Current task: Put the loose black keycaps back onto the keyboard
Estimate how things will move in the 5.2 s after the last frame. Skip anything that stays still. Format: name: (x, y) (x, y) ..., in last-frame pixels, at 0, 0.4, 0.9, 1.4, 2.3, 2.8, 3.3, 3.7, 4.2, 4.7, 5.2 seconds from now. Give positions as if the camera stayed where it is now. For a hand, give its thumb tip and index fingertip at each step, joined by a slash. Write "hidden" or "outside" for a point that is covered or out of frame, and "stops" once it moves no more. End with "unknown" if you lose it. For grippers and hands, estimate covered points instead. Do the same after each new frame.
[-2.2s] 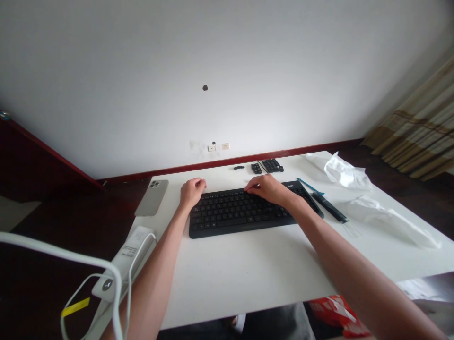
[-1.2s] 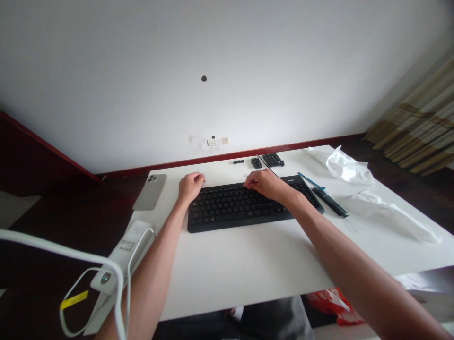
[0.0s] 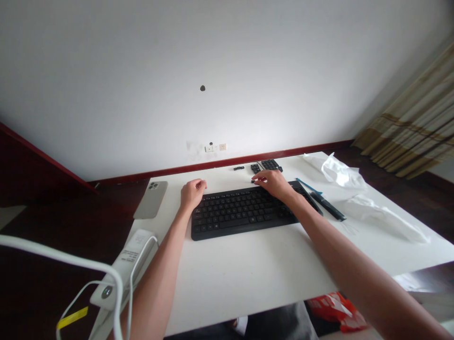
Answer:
small black keycap: (254, 181) (254, 180) (261, 183) (256, 191) (252, 191) (253, 193) (252, 194) hidden hidden hidden hidden
right hand: (257, 181)/(253, 180) (255, 181)/(251, 182) (263, 183)/(259, 182) (257, 191)/(253, 191) (256, 190)/(251, 192) (264, 192)/(252, 195) (259, 192)/(251, 196) (260, 186)/(250, 188) (253, 193)/(244, 195) (252, 193)/(243, 193) (255, 184)/(247, 182)

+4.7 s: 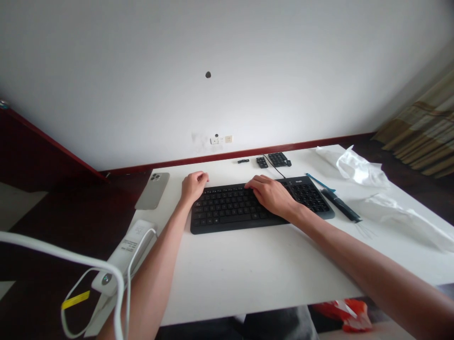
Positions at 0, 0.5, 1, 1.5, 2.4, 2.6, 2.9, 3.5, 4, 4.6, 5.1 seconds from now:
small black keycap: (248, 161) (248, 161) (248, 161) (243, 160) (250, 173) (249, 172) (261, 173) (263, 183) stops
small black keycap: (243, 161) (243, 161) (243, 161) (240, 160) (246, 173) (245, 172) (252, 173) stops
small black keycap: (240, 161) (240, 161) (240, 161) (237, 161) (242, 173) (242, 172) (247, 172) stops
right hand: (256, 188)/(246, 188) (259, 178)/(251, 176) (248, 163)/(246, 157) (240, 165)/(237, 163) (245, 174)/(239, 171) (244, 172)/(239, 172) (263, 174)/(258, 174) (266, 184)/(261, 184) (267, 184)/(262, 187) (265, 186)/(263, 187) (262, 189)/(260, 186)

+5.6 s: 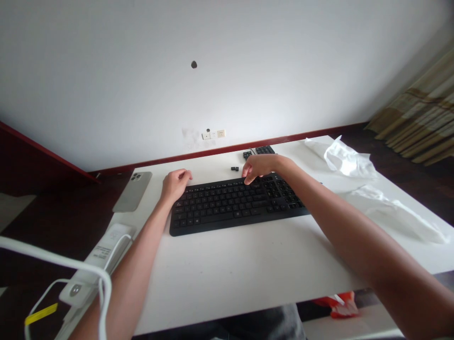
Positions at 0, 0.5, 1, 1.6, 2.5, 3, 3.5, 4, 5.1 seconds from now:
right hand: (246, 186)/(243, 180) (246, 185)/(243, 180) (246, 185)/(244, 180) (246, 185)/(244, 180) (243, 167)/(230, 163) (245, 168)/(235, 169) (246, 169)/(240, 171) (243, 170)/(235, 168) (235, 168)/(230, 166)

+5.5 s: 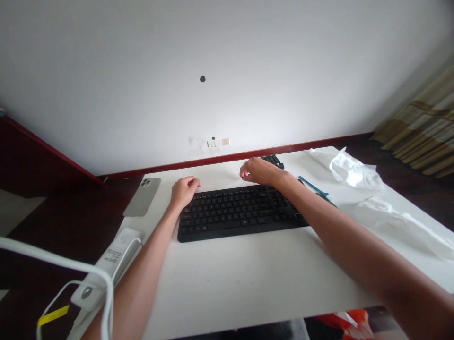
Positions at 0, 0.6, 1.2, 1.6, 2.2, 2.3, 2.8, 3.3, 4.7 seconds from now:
small black keycap: (247, 181) (259, 188) (258, 189) (259, 191) (258, 190) (259, 191) (259, 191) hidden hidden
small black keycap: (243, 175) (243, 175) (243, 175) (243, 175) (243, 175) (243, 175) (243, 175) (250, 176) (265, 190)
right hand: (247, 176)/(243, 178) (259, 191)/(257, 188) (256, 194)/(256, 189) (260, 193)/(256, 189) (259, 193)/(255, 187) (259, 192)/(255, 187) (259, 191)/(257, 186) (250, 175)/(246, 172) (266, 190)/(263, 189)

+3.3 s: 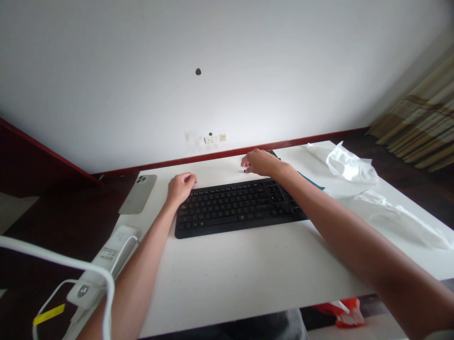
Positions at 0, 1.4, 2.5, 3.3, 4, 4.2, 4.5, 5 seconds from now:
small black keycap: (246, 171) (261, 183) (261, 186) hidden hidden hidden hidden hidden
right hand: (248, 171)/(244, 168) (263, 185)/(260, 184) (262, 188)/(256, 181) (256, 186)/(254, 182) (243, 187)/(242, 183) (242, 187)/(240, 183) (238, 184)/(235, 187) (240, 185)/(237, 190)

